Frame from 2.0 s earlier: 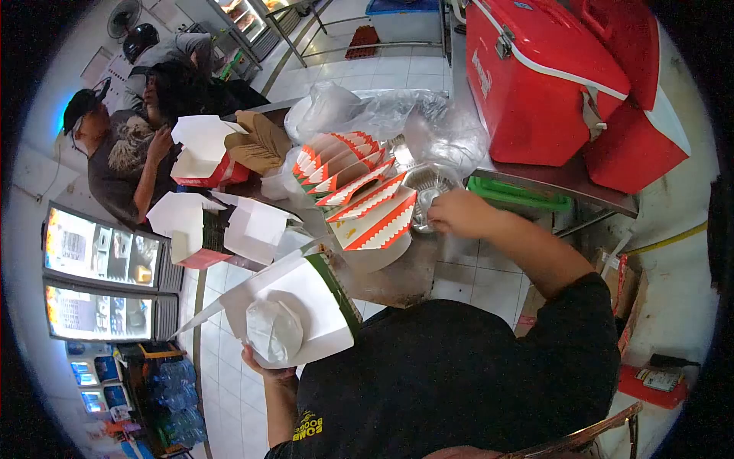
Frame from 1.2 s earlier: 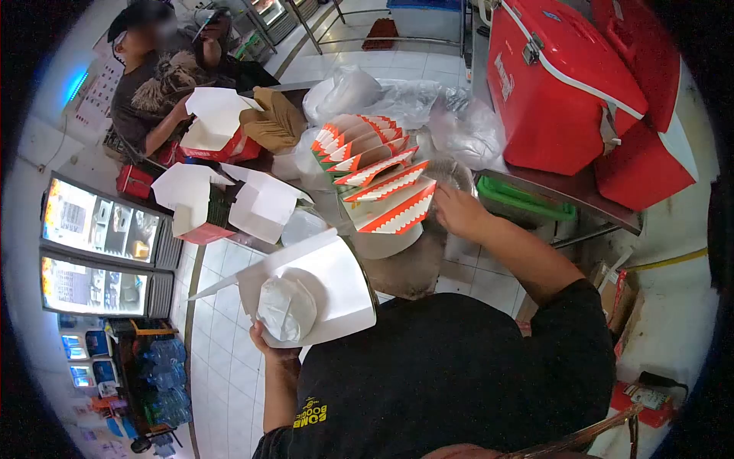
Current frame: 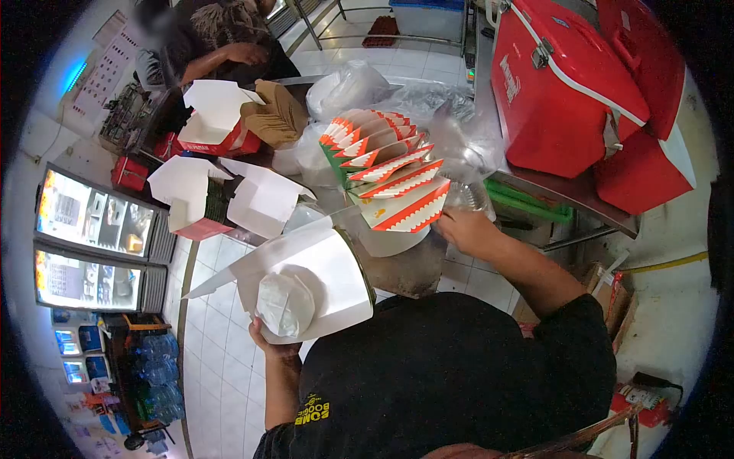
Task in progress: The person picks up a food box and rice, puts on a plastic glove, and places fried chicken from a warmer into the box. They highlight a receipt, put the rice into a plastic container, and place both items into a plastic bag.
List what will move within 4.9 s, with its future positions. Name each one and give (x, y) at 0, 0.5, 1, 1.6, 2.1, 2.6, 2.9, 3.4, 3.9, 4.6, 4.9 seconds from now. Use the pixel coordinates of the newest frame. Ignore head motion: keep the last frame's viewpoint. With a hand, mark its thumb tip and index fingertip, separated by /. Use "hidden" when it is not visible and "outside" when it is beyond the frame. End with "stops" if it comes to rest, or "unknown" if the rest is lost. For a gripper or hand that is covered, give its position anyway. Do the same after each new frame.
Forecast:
white cardboard food box: (305, 285) (305, 294) (307, 300) (306, 303) (298, 297) (292, 300) (277, 297) (262, 299) (278, 283) stops
paper-wrapped rice portion: (284, 304) (284, 310) (284, 313) (287, 318) (283, 319) (279, 325) (265, 324) (250, 326) (263, 310) stops
clear plastic clamshell container: (464, 197) (463, 188) (454, 170) (448, 163) (453, 182) (440, 127) (437, 123) (450, 133) (452, 106) (448, 128) (443, 119)
translucent plastic bag: (468, 138) (468, 138) (468, 138) (468, 138) (481, 126) (418, 91) (406, 82) (425, 71) (406, 56) (381, 44) (401, 67)
left hand: (252, 318)/(269, 288) (252, 325)/(267, 293) (254, 331)/(270, 298) (254, 332)/(269, 301) (254, 335)/(268, 304) (251, 340)/(264, 311) (237, 340)/(250, 311) (224, 343)/(239, 314) (232, 324)/(249, 295) (238, 325)/(256, 296) (234, 325)/(255, 294)
right hand: (444, 231)/(445, 223) (443, 219)/(443, 212) (430, 186)/(425, 175) (433, 169)/(434, 158) (423, 127)/(434, 119) (415, 84)/(426, 76) (424, 91)/(439, 86) (439, 105)/(457, 103) (466, 84)/(483, 91) (463, 110)/(480, 118) (473, 96)/(495, 107)

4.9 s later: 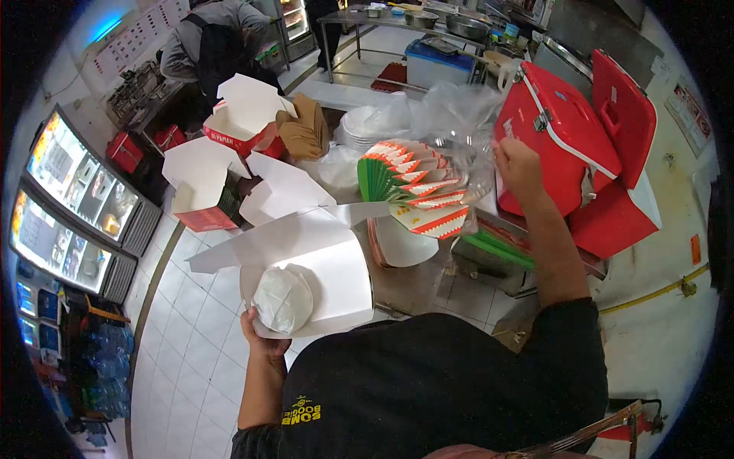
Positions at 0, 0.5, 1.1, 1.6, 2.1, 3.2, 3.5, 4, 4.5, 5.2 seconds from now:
white cardboard food box: (304, 275) (275, 271) outside hidden hidden outside outside outside hidden hidden
paper-wrapped rice portion: (283, 299) (264, 305) outside outside hidden hidden outside outside hidden hidden
clear plastic clamshell container: (470, 158) (534, 71) (77, 347) outside hidden hidden hidden hidden hidden hidden
translucent plastic bag: (456, 115) (437, 127) hidden hidden hidden hidden hidden hidden hidden hidden
left hand: (249, 309)/(271, 285) (225, 317)/(251, 286) outside outside unknown
right hand: (495, 145)/(508, 156) (588, 82)/(579, 80) (106, 358)/(107, 355) outside unknown

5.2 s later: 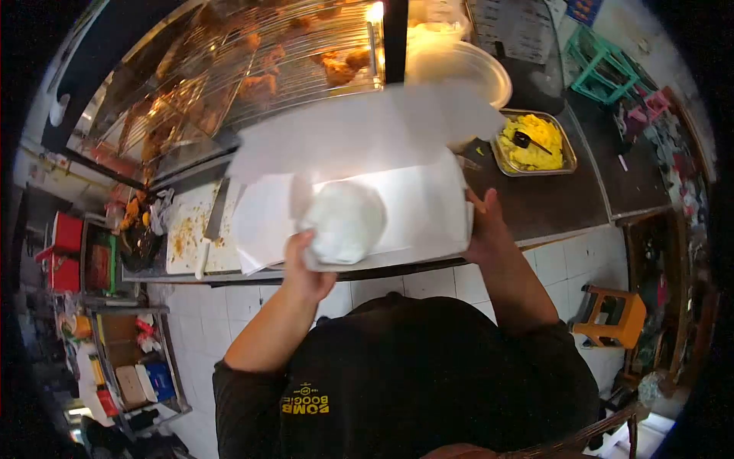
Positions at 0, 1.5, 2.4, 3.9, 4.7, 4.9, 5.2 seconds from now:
white cardboard food box: (378, 195) (510, 195) stops
clear plastic glove: hidden (164, 210) (133, 215) (150, 211) (167, 193) (163, 199) (173, 201)
sliding glass warmer door: (155, 115) (155, 115) (155, 115) (155, 115) (155, 115) (157, 117) (182, 104)
left hand: (304, 228)/(324, 207) (145, 223)/(149, 212) (114, 259)/(112, 257) (131, 248)/(128, 250) (132, 247)/(125, 234) (111, 172)/(95, 167) (133, 150)/(111, 145)
right hand: (498, 186)/(436, 176) (334, 177)/(359, 147) (113, 229)/(120, 217) (130, 210)/(130, 214) (131, 178)/(132, 171) (128, 185)/(129, 189) (139, 177)/(138, 178)

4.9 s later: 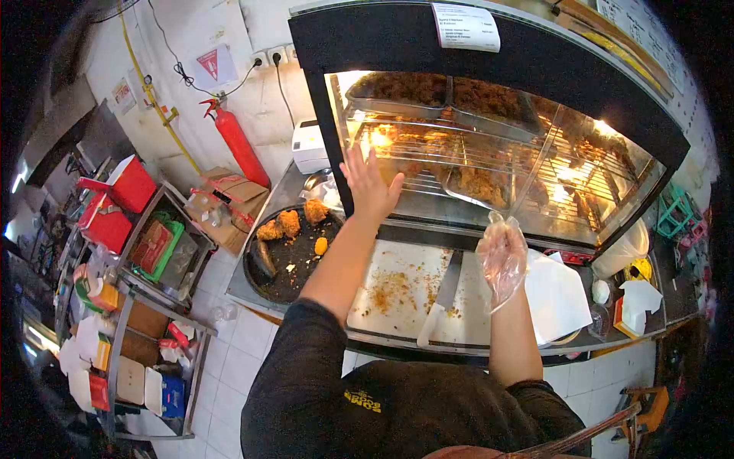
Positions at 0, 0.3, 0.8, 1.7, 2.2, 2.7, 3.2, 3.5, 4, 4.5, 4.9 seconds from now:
clear plastic glove: (502, 257) (517, 270) (437, 206) (438, 137) (494, 240) (613, 309) (643, 331) (648, 326) (507, 293) (395, 254) (395, 254)
piece of fried chicken: hidden hidden hidden hidden (471, 208) (627, 281) (647, 315) (635, 322) stops
sliding glass warmer door: (436, 149) (444, 151) (563, 175) stops
left hand: (401, 174)/(374, 146) (426, 168)/(401, 139) (459, 262)/(467, 240) (324, 329)/(322, 319) (393, 299)/(396, 286) (537, 299)/(542, 290) (565, 296)/(571, 286) (568, 285)/(571, 272) (579, 248)/(582, 255) (365, 225)/(346, 223) (299, 312)/(285, 297)
right hand: (510, 225)/(507, 229) (524, 225)/(510, 224) (393, 198)/(394, 186) (400, 124)/(413, 119) (505, 185)/(473, 185) (633, 295)/(649, 278) (651, 314)/(656, 311) (654, 308)/(661, 303) (602, 306)/(604, 285) (505, 197)/(511, 175) (496, 137)/(527, 112)

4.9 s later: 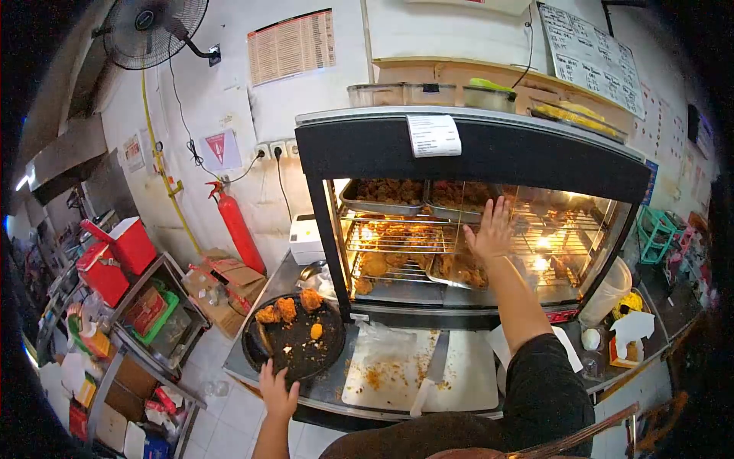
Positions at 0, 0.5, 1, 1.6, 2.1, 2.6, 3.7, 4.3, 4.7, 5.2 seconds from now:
sliding glass warmer door: (537, 243) (429, 243) (419, 239) (419, 239) (419, 239) (419, 239) hidden hidden hidden hidden
printed paper receipt: (434, 135) (434, 135) (434, 135) (488, 205) hidden hidden (678, 303) (668, 313) (644, 317) (618, 313)
left hand: (297, 385)/(285, 371) (291, 400)/(279, 391) (291, 414)/(280, 403) (398, 361)/(392, 344) (680, 372)/(674, 369) unknown
right hand: (466, 225)/(491, 199) (374, 229)/(387, 200) (364, 208)/(375, 179) (511, 195)/(514, 208) unknown

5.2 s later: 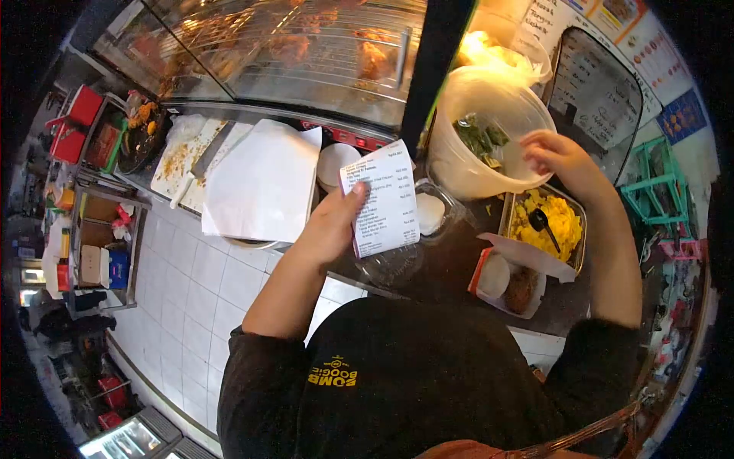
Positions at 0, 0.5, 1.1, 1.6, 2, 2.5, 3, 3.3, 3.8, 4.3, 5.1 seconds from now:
printed paper receipt: (382, 200) (347, 192) (349, 189) (336, 211) (334, 230) (326, 219) (336, 205) (337, 208) (335, 207) (372, 219) (582, 350)
small yellowish sauce packet: hidden hidden hidden (444, 232) hidden hidden hidden hidden hidden hidden (539, 347)
small green sauce packet: hidden hidden hidden hidden hidden hidden hidden hidden hidden (559, 144) (580, 321)
left hand: (360, 181)/(376, 182) (323, 176)/(350, 179) (327, 177)/(354, 179) (305, 196)/(333, 195) (301, 213)/(330, 212) (294, 209)/(333, 203) (303, 194)/(343, 189) (302, 196)/(345, 192) (299, 192)/(344, 190) (330, 194)/(365, 193) (588, 330)/(587, 335)
right hand: (535, 153)/(524, 147) (513, 37)/(515, 36) (513, 40)/(515, 41) (454, 227)/(443, 231) (458, 202)/(451, 188) (450, 140)/(450, 131) (444, 162)/(443, 150) (446, 157)/(445, 146) (450, 150)/(448, 139) (589, 177)/(578, 167) (520, 388)/(519, 381)

